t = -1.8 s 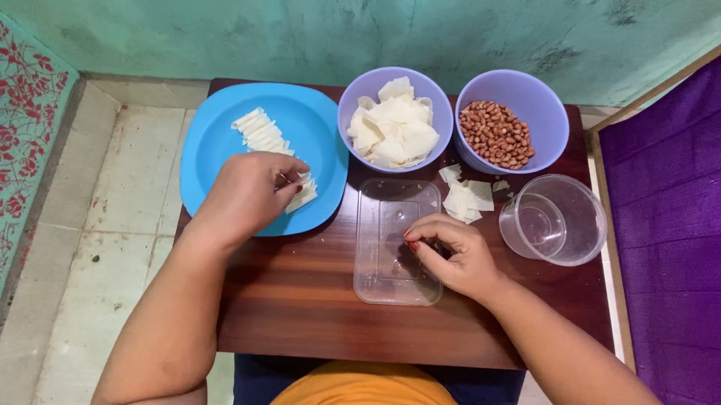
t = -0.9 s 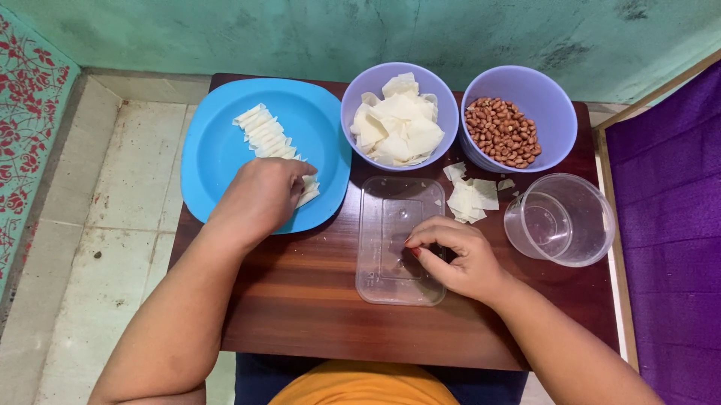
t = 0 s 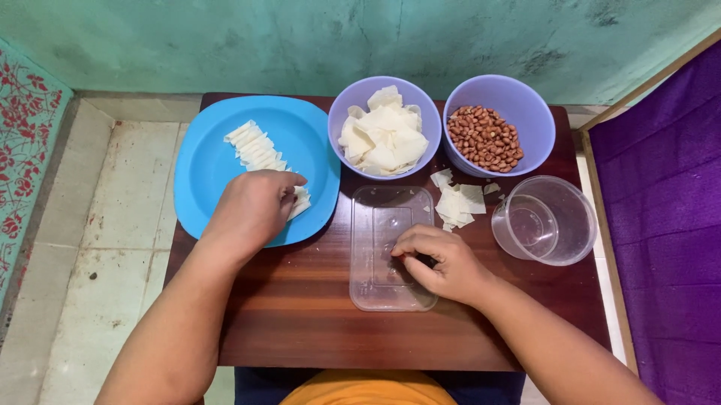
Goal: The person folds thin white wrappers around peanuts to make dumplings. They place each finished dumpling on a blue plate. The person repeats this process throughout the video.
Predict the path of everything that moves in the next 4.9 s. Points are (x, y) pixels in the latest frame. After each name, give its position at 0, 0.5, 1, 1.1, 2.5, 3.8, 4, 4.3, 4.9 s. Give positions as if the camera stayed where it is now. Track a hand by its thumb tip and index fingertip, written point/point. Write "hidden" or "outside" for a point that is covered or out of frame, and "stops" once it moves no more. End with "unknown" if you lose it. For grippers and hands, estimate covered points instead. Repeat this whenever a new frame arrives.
thin white wrapper: hidden hidden hidden hidden hidden (387, 115) (378, 108) (369, 114) (408, 246)
left hand: (287, 196)/(298, 183) (350, 152)/(360, 145) (365, 143)/(383, 123) (363, 134)/(381, 117) (366, 148)/(389, 131) (387, 118)/(386, 117) (384, 99)/(389, 92) (378, 96)/(383, 92) (405, 247)/(414, 249)
right hand: (402, 255)/(392, 256) (405, 252)/(396, 253) (407, 251)/(399, 252) (407, 252)/(399, 253) (407, 254)/(398, 256) (406, 254)/(397, 256) (406, 254)/(398, 256) (404, 252)/(396, 254) (421, 229)/(414, 228)

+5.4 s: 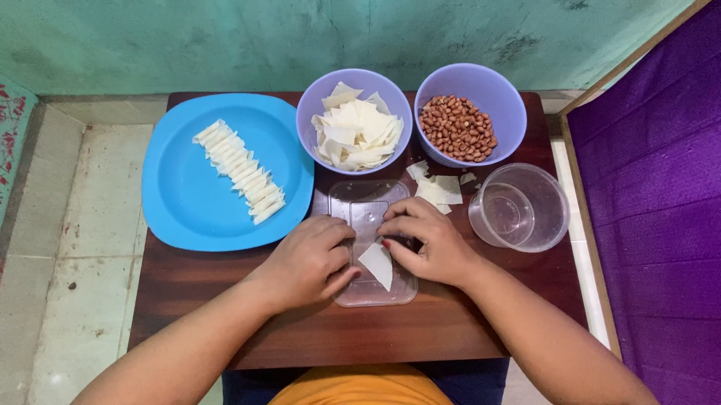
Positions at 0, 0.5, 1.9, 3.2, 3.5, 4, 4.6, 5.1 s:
thin white wrapper: (377, 264) (370, 244) stops
left hand: (356, 267)/(342, 260) (360, 275)/(349, 254) (366, 277)/(364, 245) (359, 266)/(356, 253) stops
right hand: (384, 239)/(378, 232) (383, 223)/(376, 218) (433, 221)/(422, 211) (455, 165)/(437, 110) (459, 137)/(443, 123) (484, 104)/(443, 105) (476, 98)/(461, 107) (467, 139)/(453, 131)

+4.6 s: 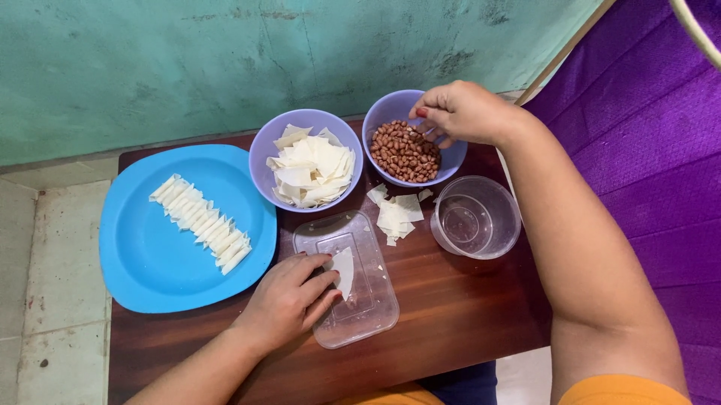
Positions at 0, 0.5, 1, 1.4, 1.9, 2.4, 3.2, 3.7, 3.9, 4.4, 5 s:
thin white wrapper: (342, 271) (344, 273) (343, 273) (339, 260) (338, 265) (337, 256) stops
reddish-brown peanut: hidden hidden (413, 137) (377, 204) (340, 262) (338, 274) (341, 274) (342, 271) stops
left hand: (338, 291)/(335, 278) (338, 291)/(336, 277) (339, 294)/(336, 279) (337, 286)/(335, 270) (335, 288)/(333, 268) (336, 282)/(338, 268) (337, 275)/(335, 270) stops
right hand: (423, 113)/(411, 123) (423, 151)/(409, 145) (422, 142)/(410, 136) (401, 209)/(376, 208) (355, 264)/(340, 265) (348, 270)/(343, 275) (348, 270)/(345, 270) stops

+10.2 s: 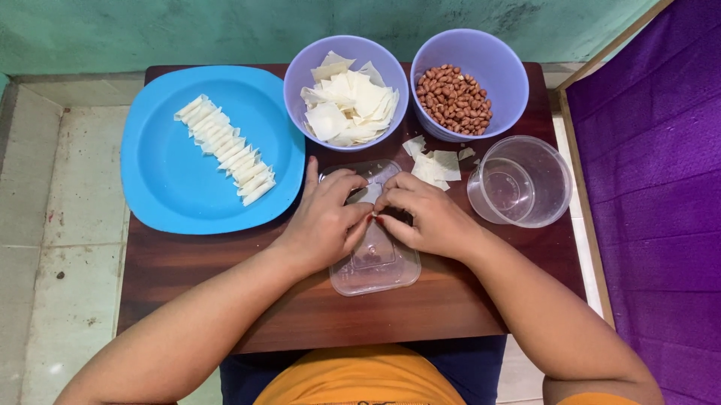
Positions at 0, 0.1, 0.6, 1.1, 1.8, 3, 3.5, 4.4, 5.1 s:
thin white wrapper: (371, 200) (370, 200) (370, 202) (369, 203) (370, 203) (374, 212) (373, 211) (376, 208) (376, 221)

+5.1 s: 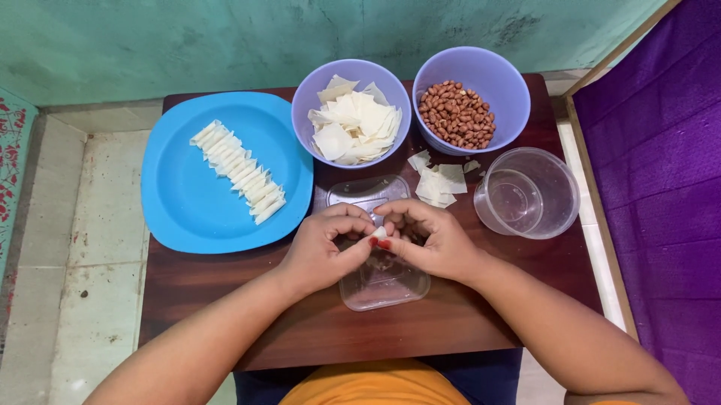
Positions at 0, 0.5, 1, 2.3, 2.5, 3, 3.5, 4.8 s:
thin white wrapper: (379, 234) (373, 246) (371, 236) (373, 229) (373, 229) (244, 180) (251, 214) (258, 213)
left hand: (375, 239)/(376, 236) (368, 249)/(373, 255) (374, 244)/(377, 221) (371, 236)/(377, 226) (371, 236)/(376, 228) (247, 182)/(251, 178) (260, 215)/(266, 209) (261, 212)/(267, 213)
right hand: (383, 242)/(377, 213) (374, 248)/(368, 238) (377, 239)/(378, 232) (379, 238)/(373, 221) (379, 237)/(375, 222) (386, 233)/(382, 214) (384, 237)/(378, 221) (377, 240)/(373, 236)

